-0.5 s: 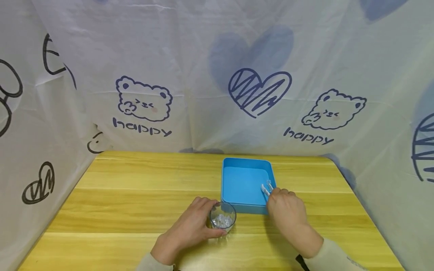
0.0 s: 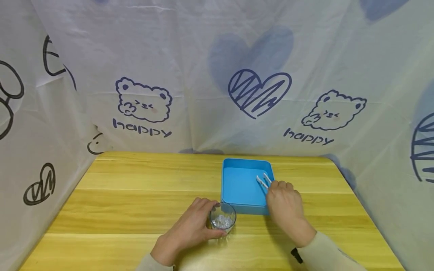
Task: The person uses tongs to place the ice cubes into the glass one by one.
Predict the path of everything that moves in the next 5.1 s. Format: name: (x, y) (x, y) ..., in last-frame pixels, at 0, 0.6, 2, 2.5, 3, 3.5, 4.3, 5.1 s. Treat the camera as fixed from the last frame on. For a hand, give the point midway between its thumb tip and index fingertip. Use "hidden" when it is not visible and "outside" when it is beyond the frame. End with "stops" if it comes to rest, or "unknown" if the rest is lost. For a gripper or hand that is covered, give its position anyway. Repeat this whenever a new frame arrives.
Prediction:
white-tipped metal tongs: (269, 189) (269, 180) (268, 192) (268, 191) (269, 192) (270, 192) (272, 195) (259, 213)
clear ice cube: hidden hidden (253, 179) (253, 179) (253, 179) (253, 177) (250, 176) (230, 194)
right hand: (272, 190) (273, 183) (269, 194) (269, 194) (270, 194) (271, 194) (272, 196) (262, 217)

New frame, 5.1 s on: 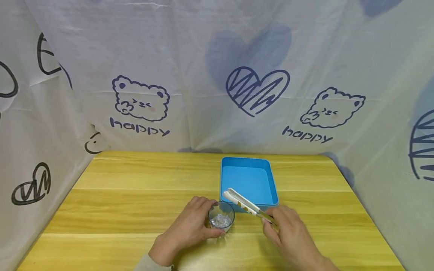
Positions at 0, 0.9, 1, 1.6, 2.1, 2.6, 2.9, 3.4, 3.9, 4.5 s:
white-tipped metal tongs: (258, 212) (254, 221) (255, 221) (255, 221) (260, 215) (303, 194) (318, 199) (315, 202) (313, 203) hidden
clear ice cube: (229, 193) (223, 204) (223, 203) (219, 216) hidden hidden hidden hidden hidden hidden
right hand: (261, 215) (257, 222) (257, 221) (256, 222) (264, 216) (302, 198) (318, 201) (314, 208) (309, 210) unknown

